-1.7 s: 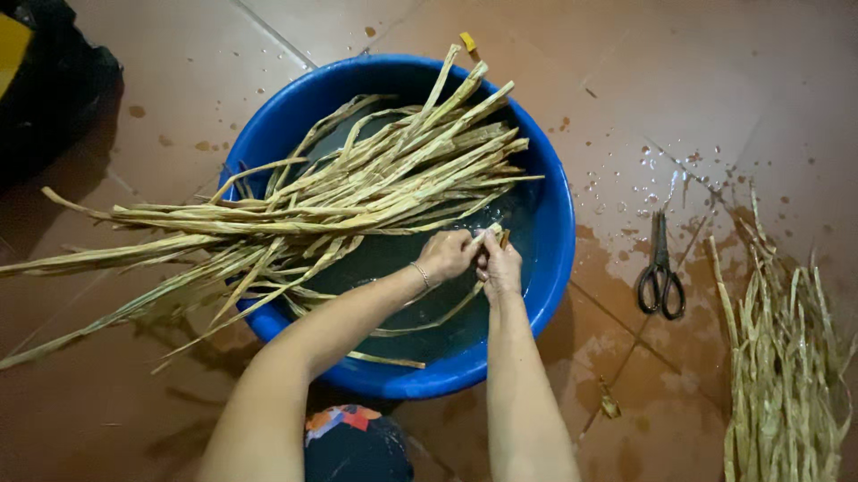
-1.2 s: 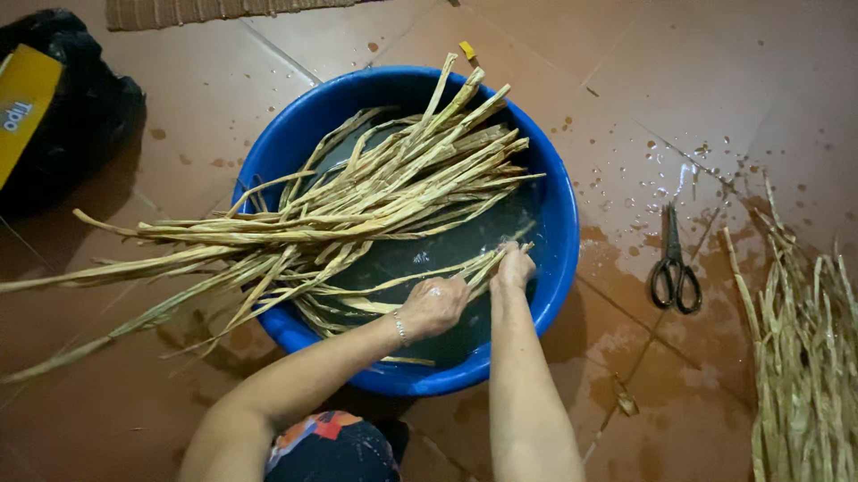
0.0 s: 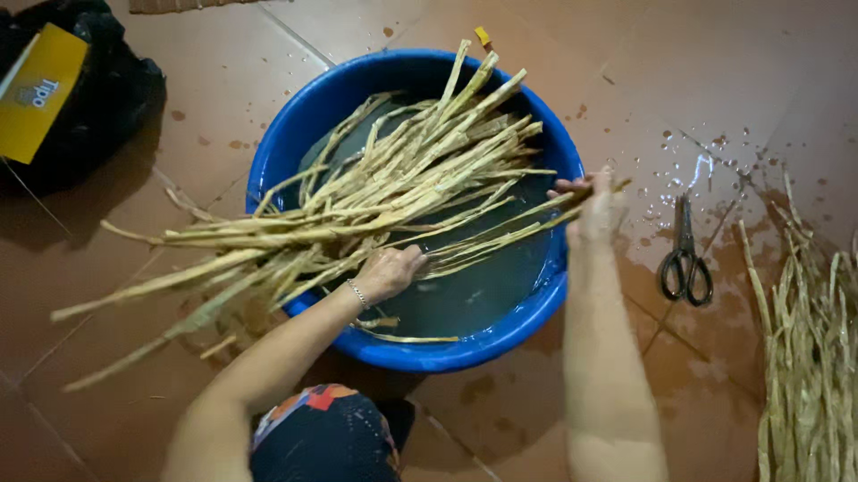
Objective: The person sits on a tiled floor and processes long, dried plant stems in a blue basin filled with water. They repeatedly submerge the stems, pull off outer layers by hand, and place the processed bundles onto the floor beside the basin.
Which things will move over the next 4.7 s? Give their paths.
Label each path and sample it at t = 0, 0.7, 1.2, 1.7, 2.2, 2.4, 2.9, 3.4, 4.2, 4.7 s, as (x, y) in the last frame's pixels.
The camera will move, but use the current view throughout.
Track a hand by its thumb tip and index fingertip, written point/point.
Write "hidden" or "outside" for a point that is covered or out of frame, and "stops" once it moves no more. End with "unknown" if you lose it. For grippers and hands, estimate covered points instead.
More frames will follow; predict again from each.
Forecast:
small bunch of dried plant stems: (489, 241) (602, 245) (593, 233) (511, 311) (497, 305) (502, 297) (504, 288) (465, 289) (468, 293) (466, 304)
left hand: (423, 258)/(413, 260) (365, 236)/(370, 221) (384, 263)/(380, 260) (470, 237)/(471, 241) (524, 193)/(528, 199) (525, 210)/(523, 226) (509, 269)/(503, 273) (400, 311)/(398, 310) (479, 228)/(474, 232) (490, 228)/(482, 233)
right hand: (608, 172)/(591, 180) (787, 177)/(769, 190) (787, 175)/(776, 185) (590, 195)/(578, 201) (530, 188)/(524, 184) (555, 179)/(543, 182) (610, 165)/(606, 179) (520, 222)/(517, 222) (499, 210)/(503, 211) (494, 216)/(491, 222)

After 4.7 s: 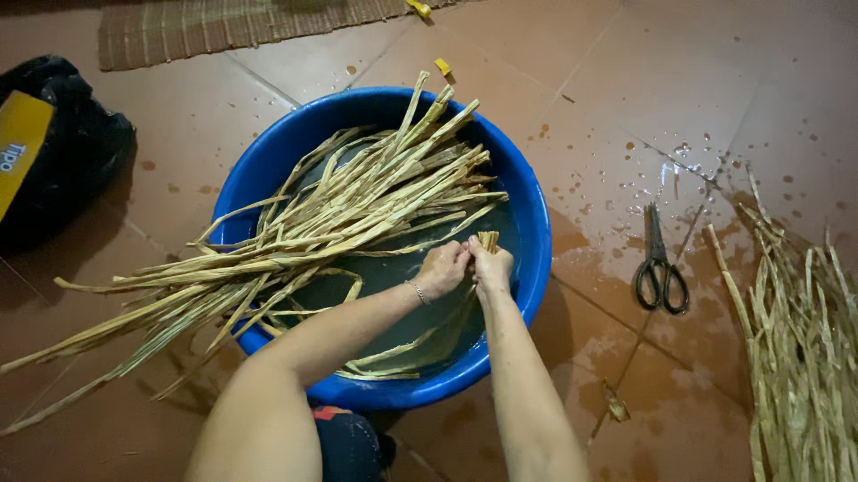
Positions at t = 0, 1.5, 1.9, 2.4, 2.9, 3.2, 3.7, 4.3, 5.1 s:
small bunch of dried plant stems: (449, 328) (433, 320) (438, 324) (438, 319) (435, 326) (443, 321) (432, 324) (423, 320) (440, 323)
left hand: (468, 250)/(461, 256) (339, 342)/(331, 345) (397, 288)/(393, 268) (447, 271)/(447, 275) (445, 283)/(447, 286) (469, 244)/(465, 251) (460, 266)/(459, 276) (335, 336)/(331, 333) (417, 236)/(414, 230)
right hand: (470, 238)/(468, 244) (504, 235)/(494, 243) (478, 245)/(482, 248) (486, 237)/(485, 238) (478, 232)/(479, 233) (473, 237)/(474, 232) (486, 237)/(482, 240) (493, 242)/(492, 246) (476, 241)/(474, 248)

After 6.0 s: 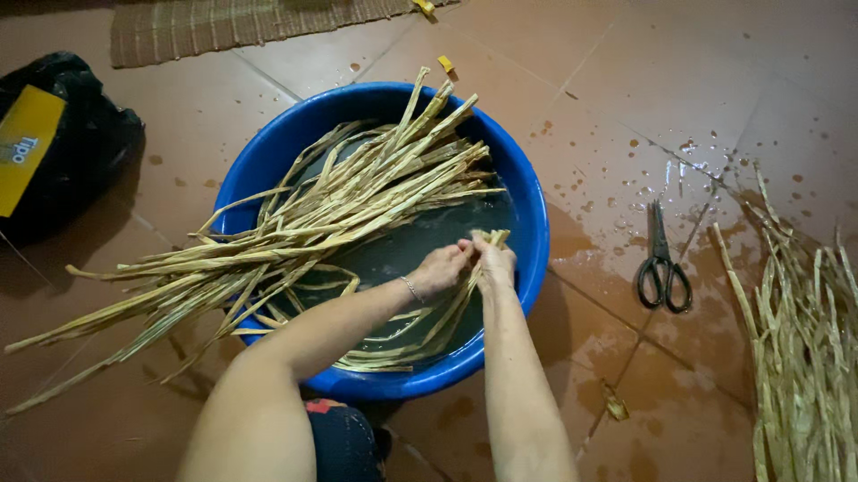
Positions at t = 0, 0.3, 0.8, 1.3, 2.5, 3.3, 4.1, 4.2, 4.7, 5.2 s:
small bunch of dried plant stems: (440, 325) (438, 327) (436, 324) (437, 309) (438, 311) (436, 321) (438, 320) (440, 318) (437, 301) (435, 319)
left hand: (466, 266)/(472, 250) (463, 271)/(461, 280) (462, 269)/(462, 277) (393, 308)/(388, 321) (437, 284)/(431, 280) (469, 255)/(464, 265) (466, 251)/(457, 266) (466, 261)/(463, 275) (414, 288)/(409, 304) (421, 265)/(421, 279)
right hand: (477, 234)/(478, 232) (484, 228)/(481, 238) (473, 241)/(471, 243) (503, 232)/(494, 237) (491, 231)/(487, 232) (473, 236)/(473, 241) (468, 239)/(469, 247) (478, 238)/(477, 244) (484, 232)/(482, 237) (463, 235)/(458, 237)

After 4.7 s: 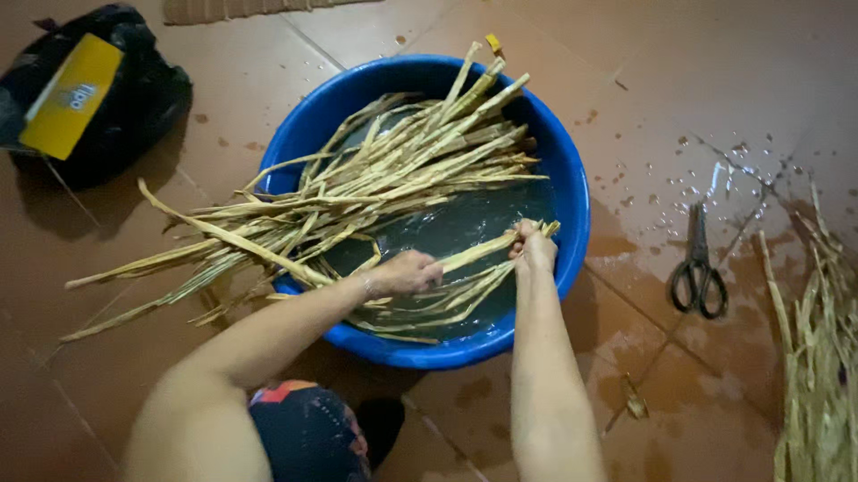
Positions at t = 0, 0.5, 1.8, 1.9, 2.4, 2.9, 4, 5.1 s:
small bunch of dried plant stems: (463, 288) (459, 305) (453, 289) (451, 289) (454, 286) (469, 284) (460, 316) (459, 308)
left hand: (442, 271)/(435, 288) (451, 250)/(449, 264) (257, 276)/(259, 282) (240, 270)/(239, 278) (323, 252)/(303, 252) (369, 293)/(370, 285) (468, 257)/(457, 259) (435, 219)/(428, 218)
right hand: (516, 223)/(514, 229) (495, 224)/(490, 226) (519, 224)/(519, 225) (518, 223)/(517, 224) (524, 213)/(526, 217) (504, 225)/(510, 222) (482, 235)/(478, 238) (495, 228)/(504, 235)

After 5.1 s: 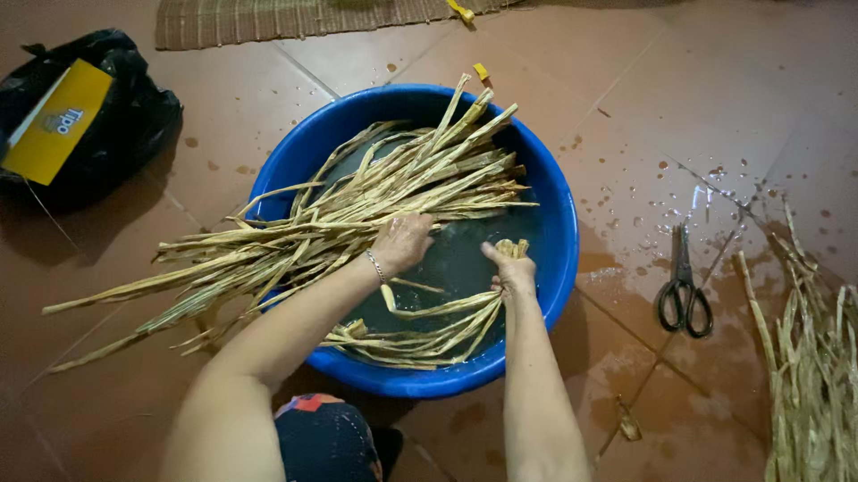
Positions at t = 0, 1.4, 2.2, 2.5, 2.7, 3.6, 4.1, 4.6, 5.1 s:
small bunch of dried plant stems: (453, 325) (455, 315) (450, 319) (452, 315) (452, 326) (449, 318) (442, 318) (445, 304) (446, 294)
left hand: (429, 238)/(422, 237) (447, 308)/(441, 313) (448, 246)/(432, 230) (434, 246)/(436, 242) (444, 232)/(443, 242) (487, 265)/(481, 269) (474, 268)/(469, 276) (418, 295)/(413, 291) (369, 291)/(364, 288)
right hand: (487, 246)/(496, 252) (505, 248)/(503, 252) (508, 247)/(503, 255) (507, 237)/(501, 244) (486, 243)/(488, 247) (488, 241)/(494, 240) (493, 240)/(494, 246) (513, 239)/(515, 244) (539, 226)/(544, 233)

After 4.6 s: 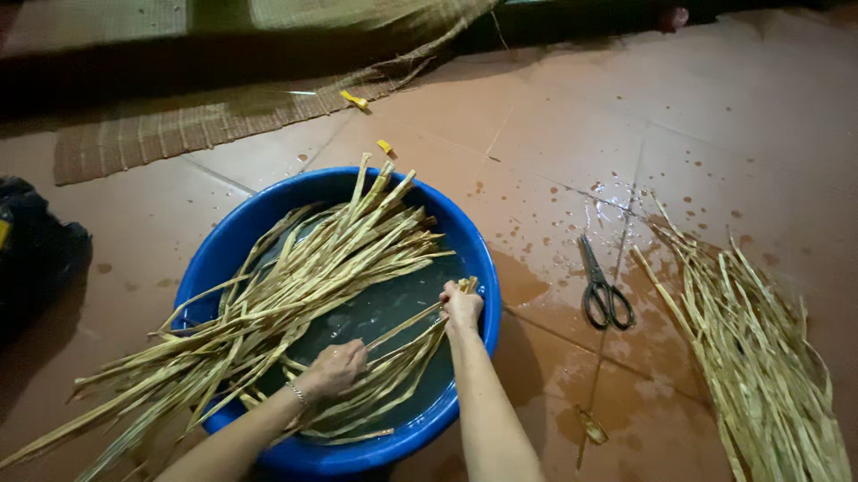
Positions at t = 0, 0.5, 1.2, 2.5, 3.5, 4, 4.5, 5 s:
small bunch of dried plant stems: (395, 361) (394, 352) (405, 355) (392, 343) (373, 355) (377, 359) (425, 326) (422, 333)
left hand: (366, 360)/(361, 358) (316, 369)/(311, 368) (367, 345)/(361, 310) (382, 366)/(368, 357) (447, 302)/(440, 289) (445, 306)/(442, 314) (447, 346)/(443, 345) (435, 343)/(429, 338)
right hand: (446, 283)/(449, 287) (464, 266)/(470, 272) (479, 264)/(478, 268) (456, 270)/(449, 281) (437, 260)/(425, 253) (442, 276)/(401, 281) (500, 240)/(485, 263) (487, 245)/(475, 271)

